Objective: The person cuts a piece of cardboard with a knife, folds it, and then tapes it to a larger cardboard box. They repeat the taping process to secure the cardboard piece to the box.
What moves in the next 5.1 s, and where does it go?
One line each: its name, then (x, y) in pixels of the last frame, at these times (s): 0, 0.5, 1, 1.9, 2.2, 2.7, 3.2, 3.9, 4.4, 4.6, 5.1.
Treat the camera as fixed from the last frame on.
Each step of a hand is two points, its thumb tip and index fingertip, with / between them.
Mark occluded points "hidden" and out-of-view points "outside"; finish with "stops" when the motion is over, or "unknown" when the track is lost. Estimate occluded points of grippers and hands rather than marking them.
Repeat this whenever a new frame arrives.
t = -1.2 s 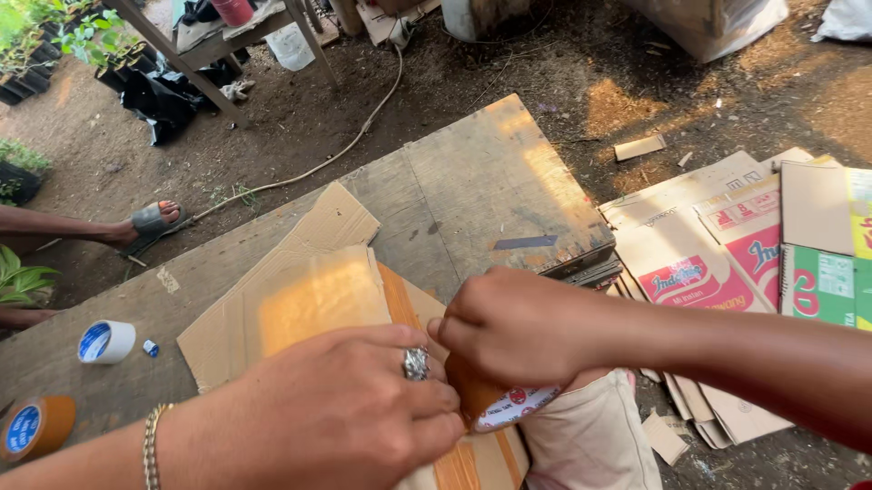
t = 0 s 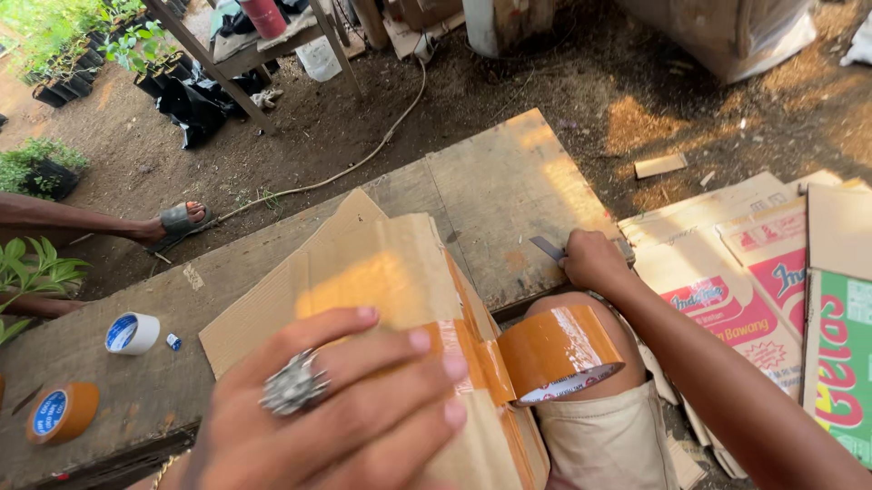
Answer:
brown tape roll with red and white core: (559, 354) (559, 354) (559, 354) (559, 354) (559, 354) (559, 354) (568, 358) (592, 287) (444, 178) (329, 169) (186, 190)
thin metal knife blade: (549, 249) (545, 198) (572, 336) (521, 370) (528, 404) (541, 245) (559, 267) (559, 267) (559, 267) (559, 267) hidden
long taped cardboard box: (402, 354) (377, 375) (412, 367) (410, 369) (409, 373) (413, 378) (416, 356) (389, 367) (430, 359) stops
left hand: (434, 471)/(437, 404) outside/(456, 451) outside/(502, 413) (462, 471)/(492, 427) (457, 468)/(490, 427) outside/(486, 434) (481, 449)/(464, 435) (532, 457)/(464, 432) (427, 209)/(400, 135) (352, 184)/(324, 126) (248, 172)/(274, 165)
right hand: (552, 258)/(567, 248) (549, 214)/(552, 205) (599, 320)/(576, 304) (542, 367)/(531, 368) (565, 404)/(553, 399) (555, 239)/(550, 233) (550, 349)/(531, 346) (592, 257)/(575, 266) (531, 203)/(516, 156) (435, 179)/(436, 137) (227, 189)/(312, 115)

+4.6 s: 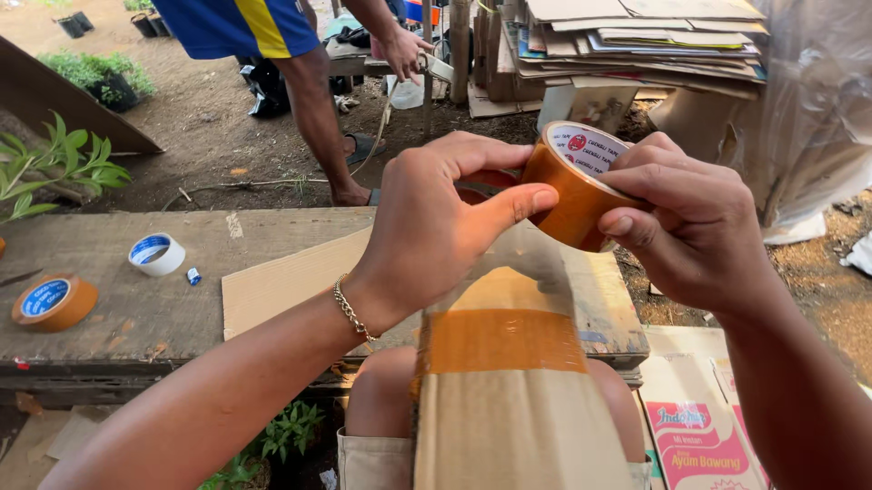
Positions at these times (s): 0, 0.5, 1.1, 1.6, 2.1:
brown tape roll with red and white core: (583, 185) (458, 155) (387, 179) (414, 182) (509, 220)
left hand: (542, 200)/(530, 155) (440, 163)/(451, 165) (396, 176)/(425, 189) (408, 206)/(436, 219) (402, 233)/(413, 251)
right hand: (596, 219)/(595, 192) (535, 172)/(533, 146) (522, 159)/(501, 177) (509, 116)/(530, 196) (548, 110)/(549, 182)

